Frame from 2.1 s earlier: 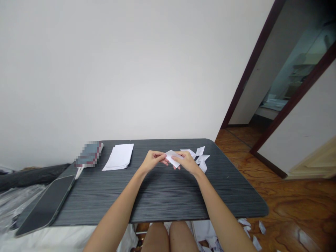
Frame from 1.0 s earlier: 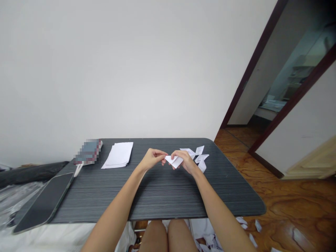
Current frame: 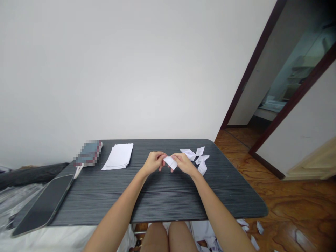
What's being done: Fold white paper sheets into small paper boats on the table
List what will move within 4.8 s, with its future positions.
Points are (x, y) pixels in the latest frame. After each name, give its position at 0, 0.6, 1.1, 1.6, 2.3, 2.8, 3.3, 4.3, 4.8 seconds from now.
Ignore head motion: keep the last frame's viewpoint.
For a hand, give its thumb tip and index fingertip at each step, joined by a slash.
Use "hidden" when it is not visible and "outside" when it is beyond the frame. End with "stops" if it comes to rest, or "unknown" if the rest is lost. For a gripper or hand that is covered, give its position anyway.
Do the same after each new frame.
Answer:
white folded paper: (171, 162) (170, 158) (169, 158) (169, 160) (168, 167) (168, 164) (167, 164) (163, 162) (160, 163)
left hand: (166, 155)/(169, 160) (164, 153)/(168, 150) (165, 154)/(167, 151) (166, 155)/(166, 153) (167, 171)/(170, 166) unknown
right hand: (171, 156)/(169, 163) (172, 154)/(169, 158) (169, 156)/(167, 157) (168, 157)/(169, 157) (169, 163)/(168, 164) (167, 168)/(164, 166) (170, 164)/(166, 166) (172, 163)/(168, 159) (170, 165)/(166, 168)

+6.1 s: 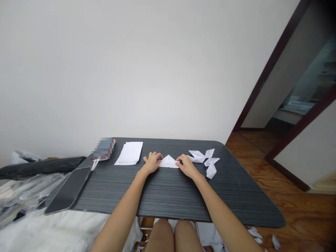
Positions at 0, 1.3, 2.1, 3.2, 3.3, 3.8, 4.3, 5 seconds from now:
white folded paper: (169, 162) (171, 162) (171, 160) (171, 159) (170, 159) (176, 149) (170, 152) (170, 156)
left hand: (159, 160)/(163, 160) (166, 163)/(166, 159) (166, 161)/(166, 163) (161, 159)/(164, 160) (161, 159)/(164, 159) (162, 150)/(164, 150) (164, 151)/(167, 154) (165, 153)/(165, 155)
right hand: (177, 163)/(176, 163) (172, 164)/(174, 161) (176, 161)/(175, 162) (184, 160)/(177, 158) (181, 159)/(177, 159) (180, 154)/(180, 154) (179, 158)/(177, 157) (182, 156)/(176, 154)

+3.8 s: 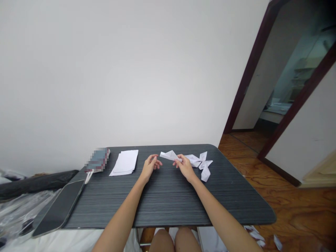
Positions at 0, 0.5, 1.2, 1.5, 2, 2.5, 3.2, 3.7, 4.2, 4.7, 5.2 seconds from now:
white folded paper: (171, 155) (165, 158) (165, 163) (167, 165) (170, 164) (169, 158) (170, 159) (169, 161) (170, 162) (171, 161) (170, 164)
left hand: (157, 157)/(159, 157) (159, 158)/(162, 161) (160, 160)/(161, 162) (160, 160)/(163, 162) (162, 162)/(165, 161) (162, 160)/(164, 159) (165, 165)/(167, 161) (159, 161)/(161, 164) (163, 164)/(163, 170) (169, 167)/(172, 167) (170, 166)/(171, 172)
right hand: (175, 159)/(175, 160) (174, 164)/(172, 163) (176, 162)/(171, 160) (177, 162)/(173, 161) (179, 160)/(177, 160) (176, 159)/(177, 160) (178, 157)/(181, 160) (178, 159)/(179, 163) (179, 159)/(178, 162) (170, 163)/(168, 161) (169, 164)/(166, 168)

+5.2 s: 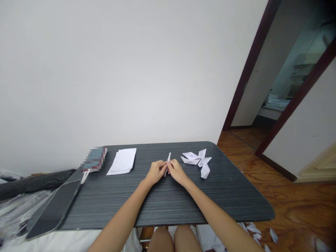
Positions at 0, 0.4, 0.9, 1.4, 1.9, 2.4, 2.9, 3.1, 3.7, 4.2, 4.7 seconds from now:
left hand: (168, 164)/(170, 170) (169, 163)/(171, 166) (166, 163)/(168, 160) (162, 157)/(165, 156) (166, 160)/(164, 155) (164, 159)/(165, 161) (163, 158)/(164, 161) (162, 158)/(163, 159) (166, 162)/(167, 157) (164, 162)/(165, 157) (165, 166)/(167, 164)
right hand: (168, 162)/(165, 166) (168, 161)/(165, 164) (170, 161)/(169, 165) (169, 158)/(166, 154) (170, 159)/(167, 153) (170, 160)/(169, 160) (168, 161)/(168, 163) (165, 165)/(165, 168) (168, 164)/(169, 156) (173, 160)/(170, 155) (172, 163)/(169, 162)

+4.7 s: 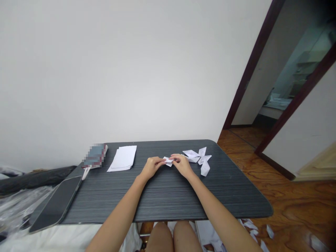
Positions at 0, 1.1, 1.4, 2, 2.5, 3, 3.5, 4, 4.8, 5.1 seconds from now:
left hand: (165, 163)/(167, 161) (166, 165)/(167, 166) (163, 164)/(164, 165) (159, 162)/(158, 164) (156, 161)/(156, 163) (156, 162)/(156, 163) (155, 162)/(156, 163) (163, 162)/(163, 162) (163, 165)/(165, 166) (162, 163)/(163, 163)
right hand: (172, 161)/(168, 159) (171, 164)/(170, 166) (171, 162)/(171, 166) (169, 161)/(170, 164) (169, 162)/(170, 162) (174, 167)/(162, 164) (177, 168)/(169, 165) (167, 163)/(168, 161) (170, 164)/(169, 167) (170, 163)/(170, 164)

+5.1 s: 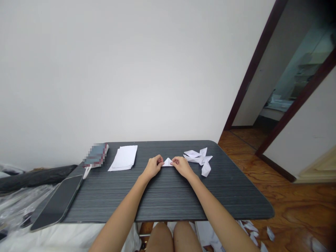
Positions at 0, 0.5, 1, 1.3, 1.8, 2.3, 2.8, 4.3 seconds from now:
white folded paper: (167, 162) (167, 163) (169, 163) (169, 162) (169, 158) (170, 157) (169, 159) (168, 156)
left hand: (163, 163)/(164, 163) (163, 164)/(164, 162) (165, 169)/(169, 170) (168, 167)/(168, 167) (168, 159)/(167, 163) (169, 158)/(170, 159) (166, 157)/(168, 154) (172, 159)/(171, 162)
right hand: (171, 163)/(171, 164) (172, 162)/(172, 160) (174, 161)/(171, 160) (177, 164)/(171, 160) (172, 159)/(173, 161) (170, 157)/(169, 161) (171, 157)/(167, 154) (171, 156)/(171, 156)

